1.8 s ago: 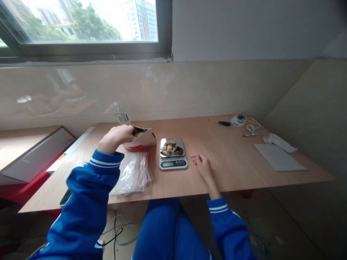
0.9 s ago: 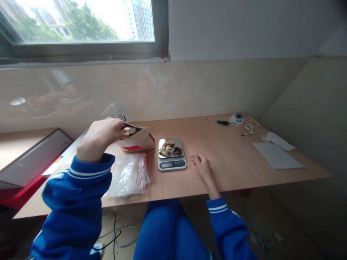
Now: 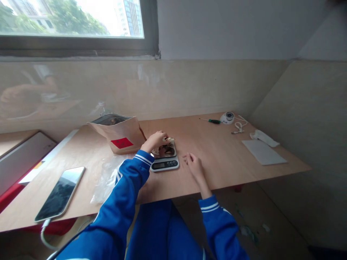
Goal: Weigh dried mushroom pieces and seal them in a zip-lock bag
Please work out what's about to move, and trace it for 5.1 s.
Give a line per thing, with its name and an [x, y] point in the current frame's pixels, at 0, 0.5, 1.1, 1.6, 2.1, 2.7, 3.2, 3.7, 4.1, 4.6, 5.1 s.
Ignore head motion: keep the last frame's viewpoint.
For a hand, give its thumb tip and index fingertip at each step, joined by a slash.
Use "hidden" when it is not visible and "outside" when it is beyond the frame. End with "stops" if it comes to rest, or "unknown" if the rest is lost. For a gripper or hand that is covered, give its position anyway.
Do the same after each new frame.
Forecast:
clear zip-lock bag: hidden hidden hidden hidden hidden hidden [124, 176] [128, 168] [145, 172] [134, 170] [135, 164]
dark dried mushroom piece: [170, 152] [170, 152] [170, 152] [170, 152] [179, 150] [191, 156] stops
left hand: [168, 142]/[167, 140] [164, 141]/[163, 138] [156, 151]/[156, 147] [125, 171]/[125, 167] [128, 179]/[127, 174] [130, 180]/[128, 175] [123, 179]/[126, 177] [125, 176]/[126, 174] [143, 182]/[143, 169] [117, 171]/[121, 177] [118, 166]/[123, 169]
right hand: [188, 153]/[183, 158] [187, 154]/[183, 158] [188, 154]/[183, 159] [178, 156]/[178, 149] [179, 151]/[180, 148] [193, 158]/[193, 153] [197, 157]/[196, 153] [150, 169]/[146, 166] [143, 177]/[142, 177] [161, 165]/[157, 165] [157, 157]/[155, 152]

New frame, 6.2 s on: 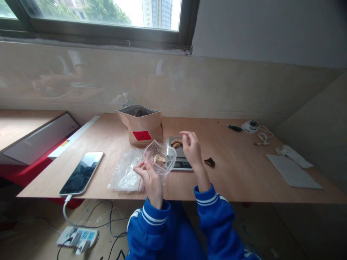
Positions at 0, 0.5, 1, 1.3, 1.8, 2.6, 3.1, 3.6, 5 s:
clear zip-lock bag: [159, 160] [160, 161] [160, 162] [158, 162] [163, 163] [169, 163] [179, 185] [177, 187] [174, 181]
pale dried mushroom piece: [188, 140] [188, 140] [187, 140] [186, 140] [184, 132] [164, 150] hidden hidden hidden
light tan dried mushroom pieces: [159, 160] [160, 163] [161, 166] [159, 166] [163, 166] [166, 170] hidden hidden hidden
brown dried mushroom pieces: [177, 143] [175, 145] [159, 159] [157, 161] [162, 162] [166, 166] hidden hidden hidden
right hand: [182, 138]/[177, 136] [174, 147]/[172, 143] [172, 140]/[167, 131] [186, 139]/[184, 132] [181, 134]/[183, 130] [172, 168]/[176, 154] [195, 174]/[181, 167] [195, 179]/[190, 181] [200, 173]/[197, 171]

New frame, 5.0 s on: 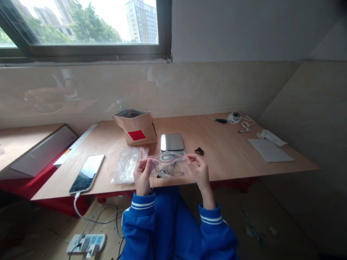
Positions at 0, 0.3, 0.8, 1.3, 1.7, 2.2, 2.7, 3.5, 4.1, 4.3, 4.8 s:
clear zip-lock bag: [167, 167] [170, 164] [167, 166] [165, 167] [166, 167] [170, 170] [169, 169] [169, 169] [186, 160] [203, 138] [203, 139]
left hand: [151, 160]/[150, 161] [152, 162]/[151, 162] [156, 163]/[156, 163] [161, 164]/[162, 164] [159, 164]/[162, 164] [164, 165]/[165, 164] [160, 163]/[160, 162] [153, 161]/[153, 161] [160, 161]/[162, 157] [158, 163]/[161, 159] [155, 164]/[157, 162]
right hand: [187, 157]/[186, 157] [191, 157]/[190, 157] [176, 161]/[175, 149] [168, 160]/[162, 162] [167, 162]/[165, 162] [172, 161]/[169, 164] [176, 161]/[173, 163] [184, 160]/[183, 162] [201, 152]/[199, 154] [211, 130]/[211, 135] [193, 147]/[193, 143]

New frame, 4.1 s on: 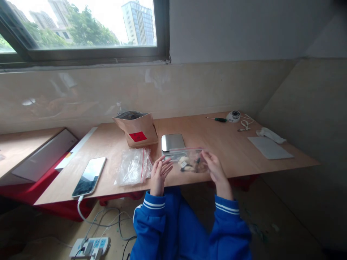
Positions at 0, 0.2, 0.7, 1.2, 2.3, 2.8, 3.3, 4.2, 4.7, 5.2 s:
brown paper pouch with red label: [137, 129] [137, 129] [137, 129] [137, 129] hidden hidden [142, 139] [140, 129] stops
clear zip-lock bag: [188, 160] [203, 137] stops
dark dried mushroom piece: [201, 151] [201, 151] [196, 146] [178, 137] [179, 141] stops
handful of dark dried mushroom pieces: hidden hidden hidden hidden hidden hidden hidden [134, 107] [157, 131] [171, 139]
left hand: [162, 161]/[163, 158] [160, 164]/[162, 160] [157, 165]/[158, 163] [150, 159]/[152, 158] unknown
right hand: [202, 152]/[200, 154] [211, 130]/[211, 134] [194, 147]/[194, 142] [178, 139]/[174, 136] [195, 162]/[190, 160] [197, 162]/[192, 160] [195, 164]/[190, 162] [194, 165]/[187, 165] stops

